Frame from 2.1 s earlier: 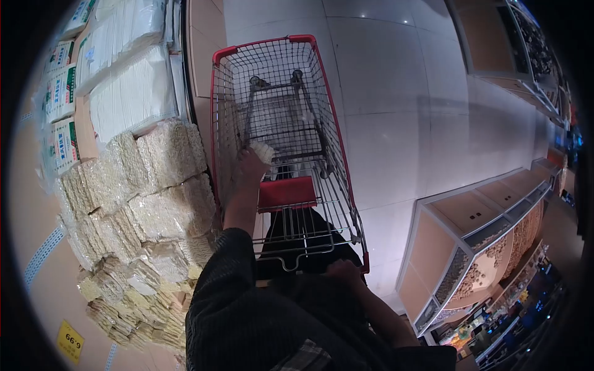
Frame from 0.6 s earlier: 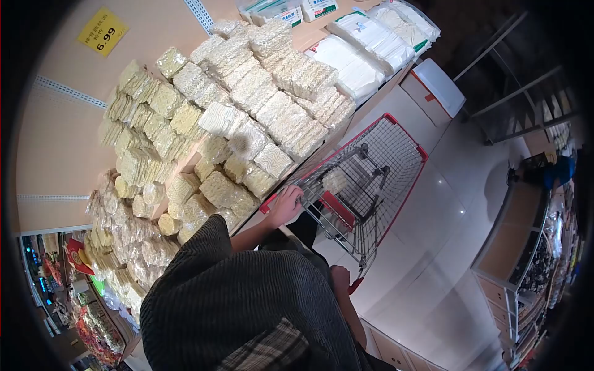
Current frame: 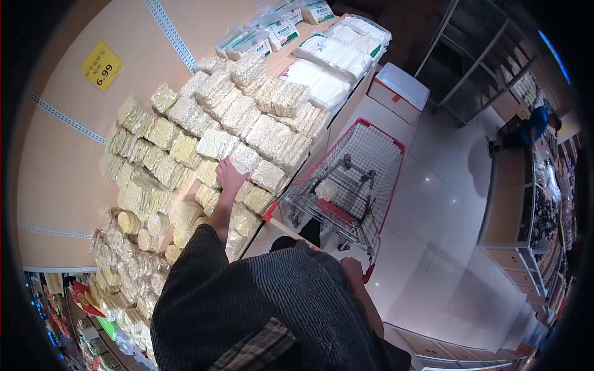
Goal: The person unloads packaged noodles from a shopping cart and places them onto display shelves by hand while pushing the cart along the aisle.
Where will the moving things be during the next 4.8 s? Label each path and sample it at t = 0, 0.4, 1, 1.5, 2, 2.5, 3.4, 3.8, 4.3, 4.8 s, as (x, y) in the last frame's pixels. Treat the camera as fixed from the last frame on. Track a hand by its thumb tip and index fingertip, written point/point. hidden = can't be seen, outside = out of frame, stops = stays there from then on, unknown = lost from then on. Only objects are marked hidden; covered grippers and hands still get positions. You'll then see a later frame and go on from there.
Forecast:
red-trimmed wire shopping cart: (345, 185) (351, 184) (351, 186) (352, 188) (352, 186) (354, 189) (365, 186) (367, 188) (359, 194) (355, 196)
wrapped pale noodle pack: (244, 159) (245, 160) (281, 165) (330, 198) (341, 206) stops
left hand: (249, 174)/(228, 157) (251, 176)/(231, 159) (290, 176)/(276, 163) (336, 204)/(325, 185) (351, 206)/(339, 188) (351, 207)/(341, 192) (324, 203)/(323, 193) (310, 211)/(307, 208) (299, 236)/(299, 221) (296, 236)/(297, 222)
right hand: (340, 264)/(343, 265) (338, 265)/(342, 266) (333, 268)/(336, 269) (332, 272)/(335, 272) (331, 273)/(333, 277) (325, 269)/(330, 274) (333, 269)/(334, 271) (332, 269)/(335, 273) (330, 276)/(332, 276) (372, 330)/(383, 345)

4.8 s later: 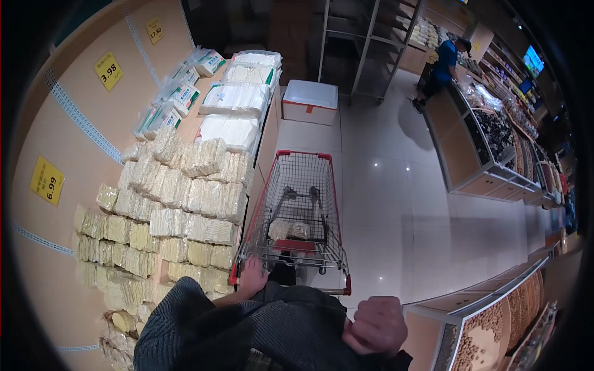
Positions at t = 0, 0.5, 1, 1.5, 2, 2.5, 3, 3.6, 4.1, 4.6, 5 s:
red-trimmed wire shopping cart: (299, 213) (296, 213) (295, 214) (291, 211) (298, 210) (305, 236) (308, 265) (315, 294) (318, 313) (314, 338) (313, 352)
left hand: (265, 272)/(260, 260) (262, 269)/(259, 263) (261, 269)/(259, 263) (260, 269)/(257, 264) (258, 268)/(256, 262) (263, 300)/(259, 299) (275, 337)/(269, 335) (290, 368)/(284, 367) outside outside outside
right hand: (345, 317)/(363, 326) (386, 350)/outside (349, 302)/(362, 312) (338, 283)/(348, 276) (337, 277)/(340, 279) (343, 307)/(345, 309) (349, 336)/(351, 338) (359, 357)/(360, 359) (363, 370)/(365, 370) outside outside

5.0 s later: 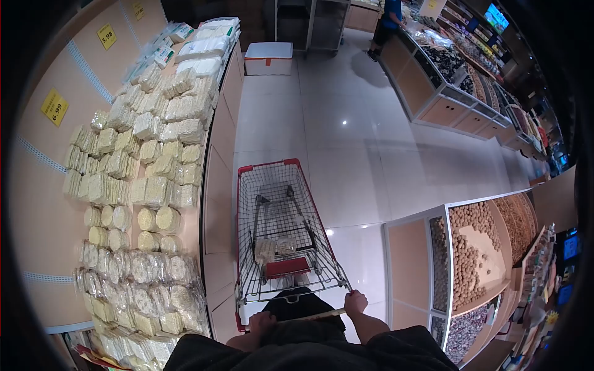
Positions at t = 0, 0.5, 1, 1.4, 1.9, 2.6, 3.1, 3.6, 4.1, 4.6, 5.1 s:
red-trimmed wire shopping cart: (280, 232) (280, 267) (286, 300) (283, 313) (280, 319) (272, 320) (269, 321) (269, 310) (266, 308) (268, 306) (271, 300)
square white noodle pack: hidden (165, 350) (165, 350) (165, 350) (165, 350) (165, 350) (165, 350) (165, 350) (163, 350) (162, 351) (223, 326)
left hand: (273, 318)/(269, 318) (280, 340)/(276, 340) (285, 363)/(281, 362) outside/(283, 370) outside outside outside (178, 366)/(160, 367) (178, 362)/(153, 360) (173, 360)/(149, 354) (228, 338)/(206, 324)
right hand: (350, 294)/(353, 297) (354, 317)/(356, 318) (355, 336)/(358, 335) (354, 344)/(358, 343) (353, 348)/(357, 347) (351, 344)/(356, 342) (349, 344)/(354, 342) (353, 339)/(356, 339) stops

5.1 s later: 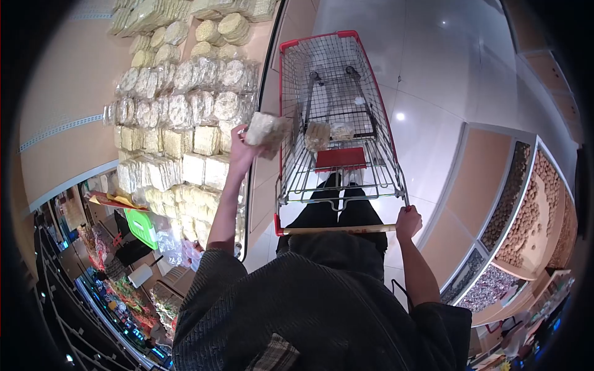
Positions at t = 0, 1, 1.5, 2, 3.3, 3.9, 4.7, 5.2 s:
red-trimmed wire shopping cart: (334, 125) (338, 119) (333, 116) (315, 116) (312, 120) (313, 120) (308, 113) (324, 109)
square white noodle pack: (266, 133) (323, 103) (315, 94) stops
left hand: (269, 146)/(245, 126) (332, 113)/(312, 105) (278, 176)/(264, 164) (274, 180)/(264, 179) (273, 182)/(262, 181) (271, 178)/(260, 178) (270, 177)/(260, 177) (223, 181)/(209, 176)
right hand: (407, 208)/(407, 212) (404, 206)/(405, 213) (398, 202)/(399, 208) (396, 197)/(399, 200) (396, 198)/(402, 200) (395, 195)/(401, 199) (394, 195)/(399, 196) (398, 191)/(403, 192)

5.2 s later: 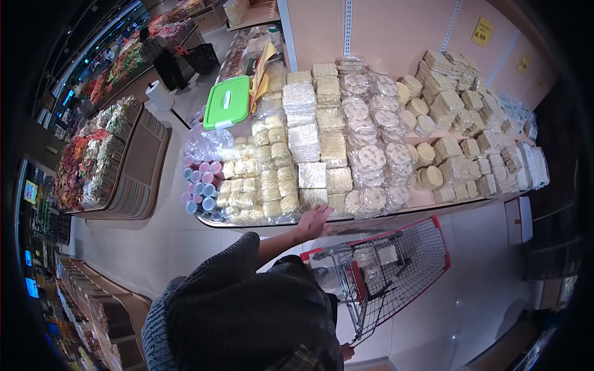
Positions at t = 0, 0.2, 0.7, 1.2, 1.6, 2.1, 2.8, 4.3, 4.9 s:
red-trimmed wire shopping cart: (385, 273) (385, 272) (385, 272) (387, 271) (385, 274) (388, 271) (391, 275) (400, 284) (421, 269)
square white noodle pack: (303, 143) (303, 143) (305, 139) (306, 141) (316, 177) (353, 228) (359, 258) (396, 251) (393, 230)
left hand: (329, 226)/(329, 210) (308, 151)/(292, 132) (321, 139)/(292, 124) (317, 142)/(286, 128) (301, 172)/(320, 172) (340, 210)/(371, 227) (365, 252)/(372, 261) (395, 266)/(405, 246) (358, 246)/(365, 229)
right hand: (348, 345)/(347, 348) (347, 345)/(348, 348) (351, 339)/(351, 342) (353, 339)/(351, 342) (352, 345)/(350, 348) (350, 345)/(348, 348) (352, 345)/(349, 347) (353, 343)/(350, 344) (374, 333)/(369, 335)

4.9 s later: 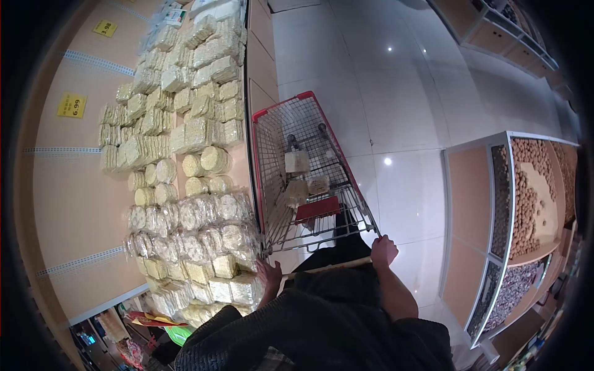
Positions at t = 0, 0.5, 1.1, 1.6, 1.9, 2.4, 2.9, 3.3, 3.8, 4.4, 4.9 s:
red-trimmed wire shopping cart: (306, 176) (293, 152) (289, 130) (282, 118) (278, 107) (275, 86) (273, 74) (270, 65) (268, 53) (269, 53) (271, 50)
left hand: (275, 260)/(258, 253) (261, 239)/(248, 233) (255, 214)/(243, 210) (248, 197)/(237, 194) (244, 183)/(234, 180) (239, 156)/(231, 153) (236, 136)/(228, 133) (235, 123)/(228, 120) (238, 104)/(229, 103) (204, 99)/(186, 98) (210, 108)/(190, 108)
right hand: (380, 239)/(382, 243) (369, 218)/(373, 222) (362, 194)/(368, 198) (358, 175)/(363, 181) (353, 161)/(358, 166) (348, 134)/(352, 141) (344, 117)/(349, 123) (339, 102)/(345, 108) (338, 84)/(343, 88) (335, 74)/(341, 77) (335, 73)/(341, 77)

